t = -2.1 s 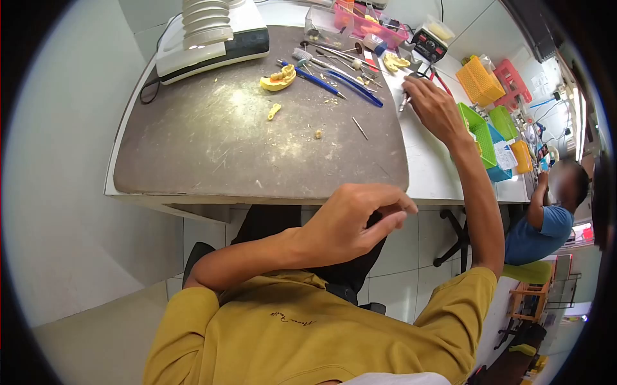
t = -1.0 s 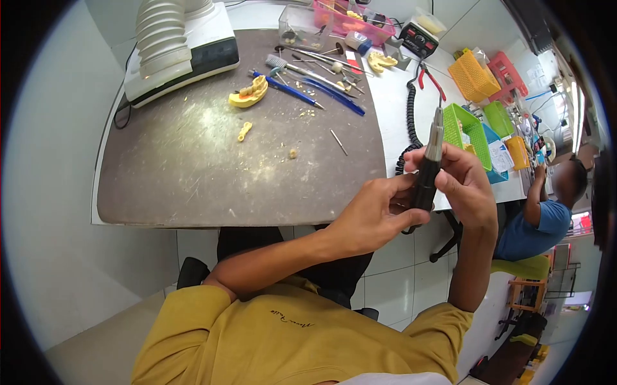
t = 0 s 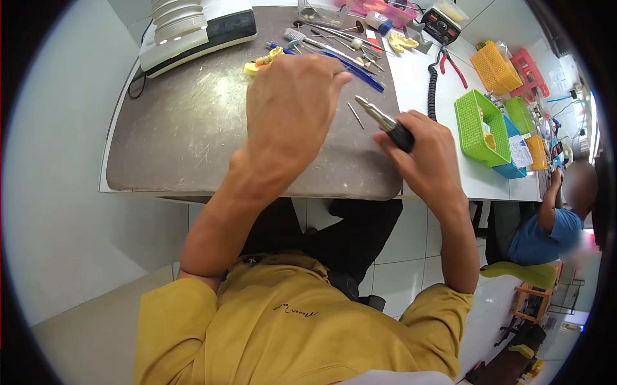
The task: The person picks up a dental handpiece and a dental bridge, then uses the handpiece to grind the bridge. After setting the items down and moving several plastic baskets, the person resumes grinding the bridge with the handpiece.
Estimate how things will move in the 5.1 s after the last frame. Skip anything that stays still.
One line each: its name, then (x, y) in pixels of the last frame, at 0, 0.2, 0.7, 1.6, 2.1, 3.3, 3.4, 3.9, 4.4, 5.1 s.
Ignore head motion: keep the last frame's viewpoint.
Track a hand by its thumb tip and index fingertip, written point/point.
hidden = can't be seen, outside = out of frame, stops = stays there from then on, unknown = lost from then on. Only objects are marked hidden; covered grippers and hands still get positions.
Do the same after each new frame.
black and silver dental handpiece: (393, 129) (376, 124) (378, 118) (420, 161) (387, 173) (373, 164) (373, 159) (404, 157) (427, 247) (422, 174)
ivory dental bridge: (259, 99) (259, 99) (259, 99) (259, 99) (259, 99) (259, 99) (259, 99) (259, 99) (259, 99) (272, 91)
thin metal dental bur: (356, 116) hidden hidden hidden (325, 118) (319, 126) (324, 121) (374, 96) (398, 338) (329, 129)
thin metal dental bur: (356, 95) (342, 90) (310, 81) stops
left hand: (349, 71)/(335, 69) (330, 60)/(320, 31) (327, 146)/(327, 128) (337, 138)/(333, 127) (316, 110)/(320, 107) (304, 125)/(312, 121) (311, 130)/(320, 115) (417, 196)/(422, 163) (431, 176)/(456, 168) (258, 98)/(253, 82)
right hand: (381, 136)/(395, 131) (368, 130)/(380, 126) (367, 125)/(382, 119) (403, 165)/(416, 135) (376, 176)/(377, 132) (362, 174)/(355, 124) (364, 168)/(356, 117) (388, 165)/(373, 121) (501, 280)/(328, 294) (376, 147)/(346, 134)

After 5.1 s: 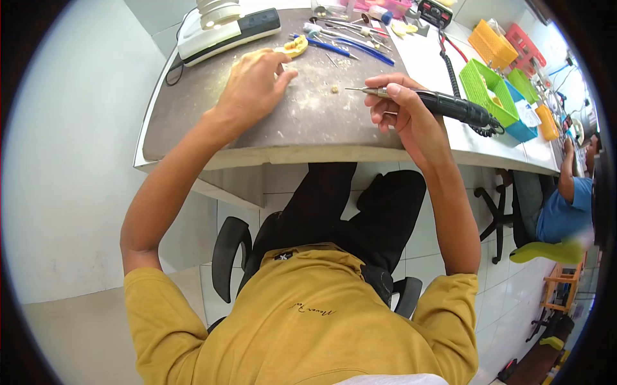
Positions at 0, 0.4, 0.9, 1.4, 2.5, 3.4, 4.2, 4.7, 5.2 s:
black and silver dental handpiece: (436, 103) (402, 84) (359, 34) (353, 49) (356, 56) (354, 52) stops
ivory dental bridge: (301, 66) (307, 62) (297, 56) stops
thin metal dental bur: (354, 89) (336, 72) (316, 56) (300, 44) (300, 52) stops
left hand: (292, 70)/(285, 60) (302, 65)/(308, 61) (290, 47)/(300, 43) (288, 45)/(298, 43) stops
right hand: (394, 85)/(369, 81) (341, 75)/(350, 67) (317, 34)/(325, 24) (314, 53)/(319, 39) (310, 61)/(315, 48) stops

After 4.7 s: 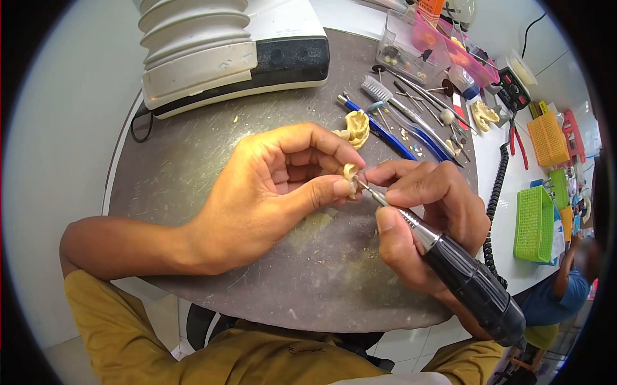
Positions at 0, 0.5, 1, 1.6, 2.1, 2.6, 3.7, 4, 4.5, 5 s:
black and silver dental handpiece: (457, 269) (455, 270) (456, 270) (459, 267) (453, 277) (441, 279) (435, 284) (435, 285) (442, 281) hidden
right hand: (383, 214)/(399, 197) (381, 216)/(397, 197) (381, 219)/(398, 199) (383, 215)/(398, 196) (382, 220)/(401, 198) (377, 214)/(392, 199) (373, 223)/(387, 205) (372, 222)/(387, 205) (376, 218)/(390, 204) unknown

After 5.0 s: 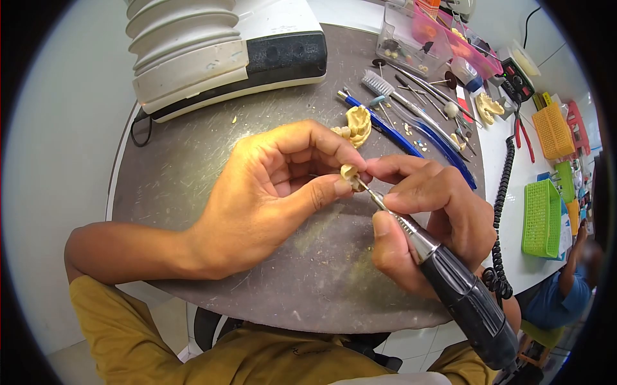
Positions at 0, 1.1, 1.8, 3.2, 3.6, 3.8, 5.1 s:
black and silver dental handpiece: hidden hidden (460, 277) (452, 277) (451, 275) (452, 275) (460, 238)
ivory dental bridge: (352, 176) (353, 177) (354, 178) (354, 181) (354, 181) (355, 181) (338, 161)
left hand: (349, 186)/(354, 164) (353, 187)/(355, 163) (351, 188)/(357, 163) (355, 185)/(360, 160) (355, 186)/(360, 161) (355, 183)/(361, 159) (345, 177)/(350, 150)

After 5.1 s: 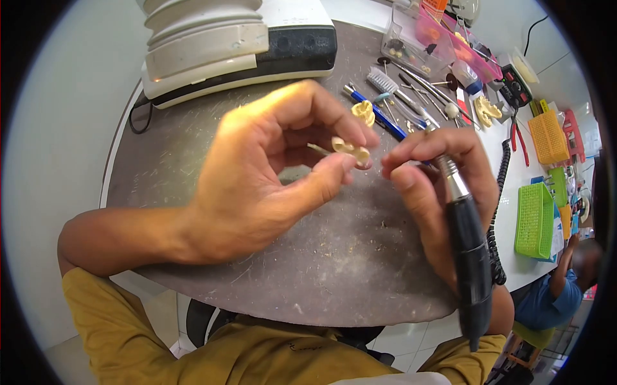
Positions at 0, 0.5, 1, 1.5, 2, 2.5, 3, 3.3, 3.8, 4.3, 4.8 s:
black and silver dental handpiece: (464, 231) (484, 223) (461, 260) (457, 264) (454, 264) (454, 264) (458, 263) (457, 263) (460, 267) (453, 264) (453, 264)
ivory dental bridge: (351, 151) (356, 176) (357, 166) stops
thin metal dental bur: hidden hidden (378, 173) (372, 179) (368, 181) (365, 183) (370, 179) (366, 181) (374, 183) (366, 187) (366, 187)
left hand: (357, 168)/(363, 141) (341, 185)/(356, 170) (353, 157)/(366, 150) (351, 164)/(364, 155) (350, 165)/(363, 158) (352, 166)/(363, 159) (352, 164)/(363, 160) (353, 166)/(363, 159) stops
right hand: (398, 171)/(420, 146) (436, 151)/(425, 138) (397, 216)/(420, 185) (387, 221)/(407, 194) (385, 221)/(398, 195) (384, 220)/(397, 196) (386, 222)/(401, 197) (385, 220)/(398, 197) (393, 221)/(406, 198) (383, 221)/(396, 203) (384, 221)/(396, 199)

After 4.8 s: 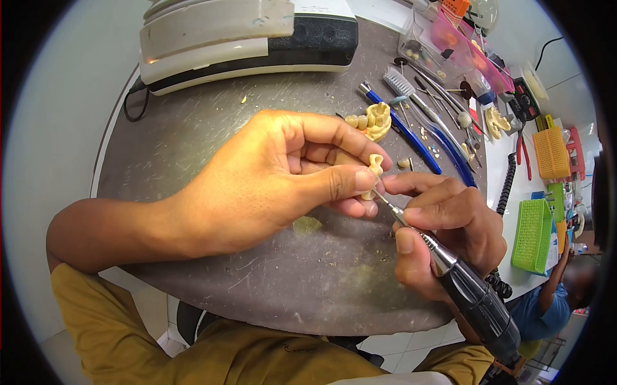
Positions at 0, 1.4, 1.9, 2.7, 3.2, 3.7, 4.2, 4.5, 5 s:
ivory dental bridge: (373, 176) (368, 173) (367, 172) (367, 171) (372, 177) (372, 178) (371, 180) (371, 182) (373, 190)
thin metal dental bur: (383, 198) (379, 193) (378, 193) (394, 197) (396, 188) (382, 188) (383, 189) (393, 194) (384, 187)
left hand: (371, 172)/(376, 162) (371, 176)/(377, 165) (371, 174)/(377, 164) (367, 166)/(376, 159) (368, 171)/(378, 166) (366, 174)/(376, 167) (369, 179)/(377, 169) (371, 180)/(379, 170) (371, 194)/(379, 181)
right hand: (398, 236)/(414, 215) (396, 234)/(410, 214) (396, 234)/(409, 214) (408, 241)/(426, 216) (410, 233)/(431, 211) (396, 230)/(413, 212) (396, 234)/(415, 213) (403, 242)/(424, 215) (400, 231)/(417, 209)

